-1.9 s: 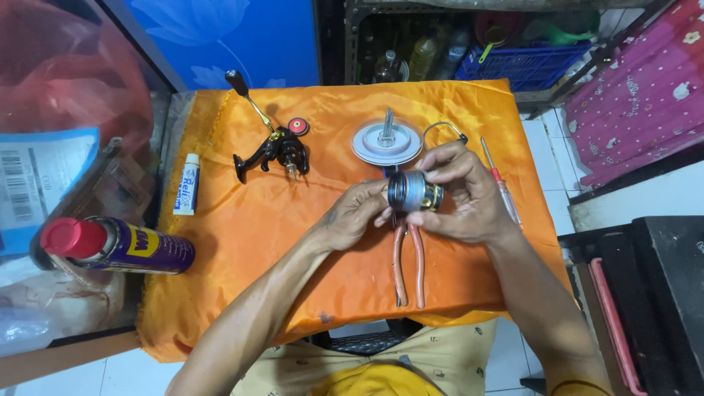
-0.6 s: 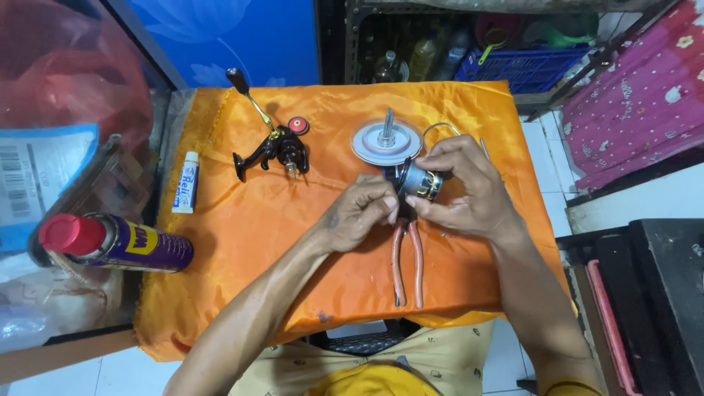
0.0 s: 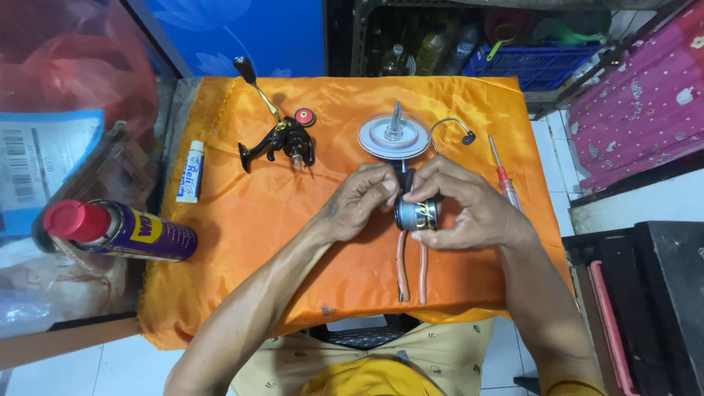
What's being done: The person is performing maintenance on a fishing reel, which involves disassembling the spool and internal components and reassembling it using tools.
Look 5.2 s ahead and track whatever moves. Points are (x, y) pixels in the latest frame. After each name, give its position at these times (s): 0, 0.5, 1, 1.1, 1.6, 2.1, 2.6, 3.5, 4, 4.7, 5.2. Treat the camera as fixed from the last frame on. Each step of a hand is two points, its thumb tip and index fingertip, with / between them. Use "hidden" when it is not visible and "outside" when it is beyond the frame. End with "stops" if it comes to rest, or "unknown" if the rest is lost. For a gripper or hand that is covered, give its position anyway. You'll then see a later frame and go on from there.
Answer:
black and gold reel spool with blue line: (417, 215) (427, 180) (412, 206) (418, 179) (416, 223) (429, 178) (417, 208) (420, 173) (413, 168) stops
left hand: (397, 184)/(393, 206) (409, 198)/(401, 218) (390, 185)/(383, 211) (397, 191)/(391, 215) (398, 187)/(390, 210) (409, 198)/(400, 218) (396, 185)/(389, 208) (401, 188)/(395, 210) (395, 178)/(397, 200) stops
right hand: (414, 238)/(410, 199) (415, 197)/(430, 164) (404, 227)/(406, 193) (410, 198)/(420, 166) (413, 251)/(410, 209) (416, 198)/(434, 159) (413, 231)/(412, 197) (426, 193)/(419, 153) (431, 163)/(407, 159) (431, 157)/(403, 152) (422, 172)/(401, 157)

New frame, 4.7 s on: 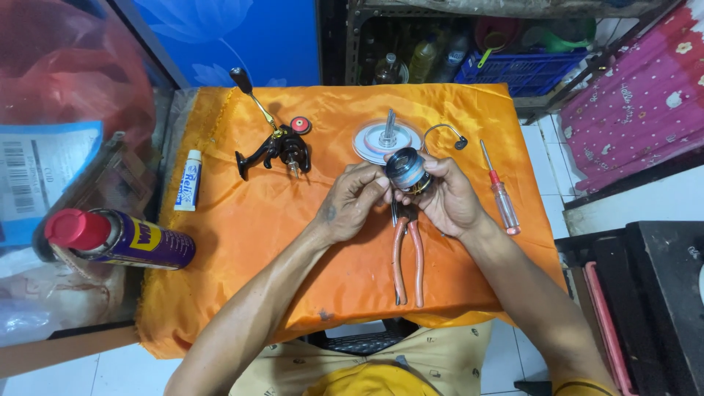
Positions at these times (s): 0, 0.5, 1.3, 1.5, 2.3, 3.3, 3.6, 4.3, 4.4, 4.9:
black and gold reel spool with blue line: (408, 172) (408, 174) (423, 161) (422, 159) (426, 150) (400, 188) (395, 186) (384, 176) (383, 175) (346, 146)
left hand: (390, 179)/(391, 202) (394, 182)/(392, 205) (358, 159)/(381, 165) (360, 156)/(380, 167) (365, 159)/(374, 144) (406, 211)/(402, 164) (405, 208)/(396, 157) (405, 194)/(386, 151) (405, 196)/(384, 152) (350, 158)/(345, 127)
right hand: (424, 161)/(397, 156) (416, 176)/(395, 162) (424, 173)/(419, 145) (431, 165)/(421, 141) (451, 132)/(412, 149) (386, 208)/(411, 166) (395, 217)/(406, 155) (393, 217)/(398, 143) (393, 216)/(398, 143) (433, 139)/(434, 118)

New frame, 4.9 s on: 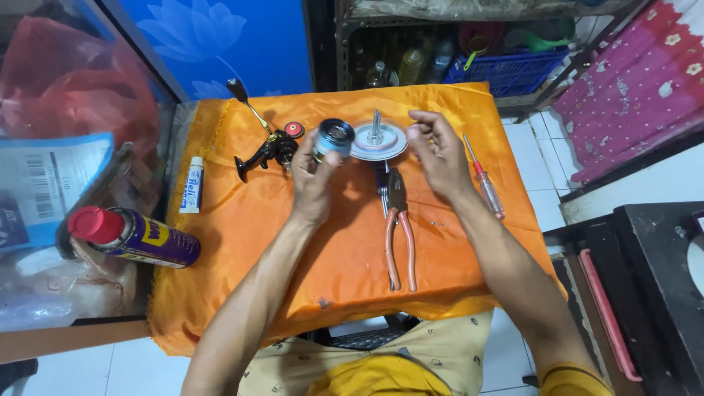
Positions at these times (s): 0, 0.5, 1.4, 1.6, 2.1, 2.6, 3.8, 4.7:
black and gold reel spool with blue line: (332, 141) (317, 134) (321, 134) (316, 135) (313, 136) (348, 150) (330, 160) (310, 165)
white plastic fishing line spool: (376, 140) (374, 139) (438, 61) (436, 69) (431, 74) (434, 92) (523, 100) (381, 107)
left hand: (336, 150)/(332, 124) (314, 139)/(318, 120) (299, 130)/(337, 129) (292, 128)/(334, 134) (288, 126)/(329, 136) (343, 144)/(355, 146) (307, 157)/(347, 144) (284, 164)/(327, 154)
right hand: (413, 132)/(414, 113) (397, 134)/(396, 121) (458, 78)/(471, 68) (450, 82)/(462, 74) (447, 82)/(457, 79) (451, 99)/(459, 92) (509, 138)/(551, 113) (398, 119)/(399, 86)

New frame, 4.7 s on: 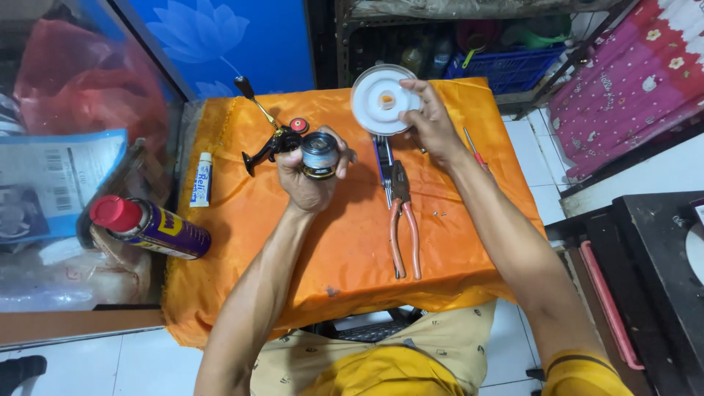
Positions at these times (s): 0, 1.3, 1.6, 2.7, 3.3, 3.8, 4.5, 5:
black and gold reel spool with blue line: (319, 155) (371, 151) (375, 164) (384, 184) (396, 171) (411, 130) (407, 140) (393, 195)
white plastic fishing line spool: (386, 100) (379, 132) stops
left hand: (294, 155)/(336, 145) (376, 158)/(357, 141) (345, 159)/(359, 117) (365, 149)/(367, 167) (376, 159)/(373, 178) (381, 161)/(380, 183) (374, 160)/(375, 178) (370, 156)/(368, 176)
right hand: (402, 112)/(403, 80) (362, 168)/(370, 128) (372, 182)/(377, 144) (382, 202)/(375, 165) (405, 187)/(402, 149) (408, 148)/(427, 118) (399, 156)/(425, 125) (391, 215)/(384, 183)

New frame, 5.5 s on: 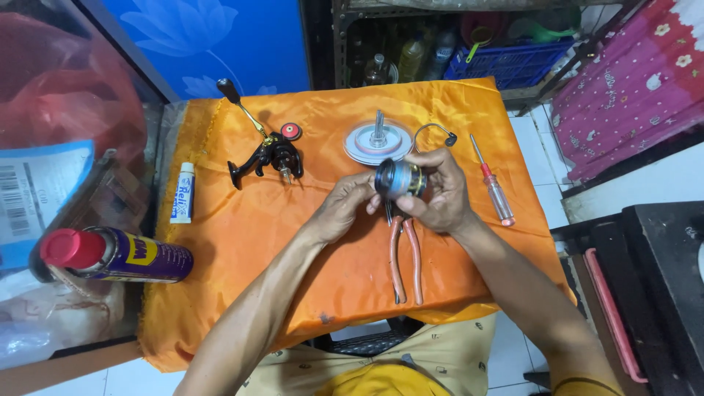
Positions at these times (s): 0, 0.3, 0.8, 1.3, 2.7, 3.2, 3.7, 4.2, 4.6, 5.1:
black and gold reel spool with blue line: (399, 180) (389, 214) (395, 174) (381, 214) (370, 196) (376, 201) (368, 189) (372, 190) (368, 184) (383, 197)
curved metal bail wire: (431, 123) (431, 123) (431, 123) (431, 123) (454, 84) (310, 60) (284, 99) (281, 111) (285, 106) (285, 106)
left hand: (378, 185)/(377, 201) (370, 177)/(368, 198) (362, 181)/(369, 196) (376, 217)/(361, 216) (359, 172)/(370, 198) (364, 175)/(369, 209) (352, 167)/(365, 184) (358, 172)/(371, 199) (348, 164)/(363, 196) (368, 184)/(376, 195)
right hand: (403, 201)/(412, 165) (383, 233)/(382, 199) (400, 196)/(413, 157) (384, 236)/(374, 176) (479, 90)/(472, 93) (338, 68)/(329, 78) (300, 102)/(307, 102) (287, 120)/(290, 121) (342, 157)/(331, 132) (375, 223)/(361, 177)

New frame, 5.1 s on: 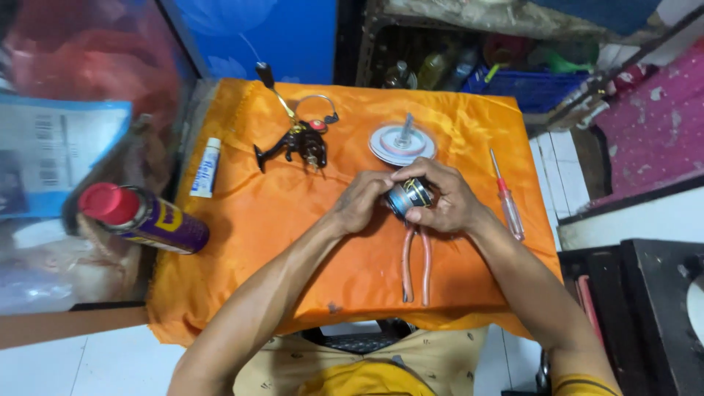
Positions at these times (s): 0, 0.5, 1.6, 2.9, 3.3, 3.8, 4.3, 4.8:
black and gold reel spool with blue line: (409, 196) (422, 188) (430, 171) (420, 188) (429, 203) (427, 178) (415, 213) (423, 199)
left hand: (394, 183)/(398, 195) (404, 177)/(407, 192) (410, 185)/(409, 203) (398, 182)/(393, 202) (405, 196)/(399, 209) (403, 185)/(401, 205) (396, 179)/(393, 198) (402, 182)/(398, 199)
right hand: (403, 218)/(393, 174) (417, 203)/(417, 176) (422, 183)/(443, 155) (408, 202)/(417, 173) (424, 225)/(437, 185) (414, 194)/(439, 166) (410, 235)/(416, 201) (421, 222)/(436, 182)

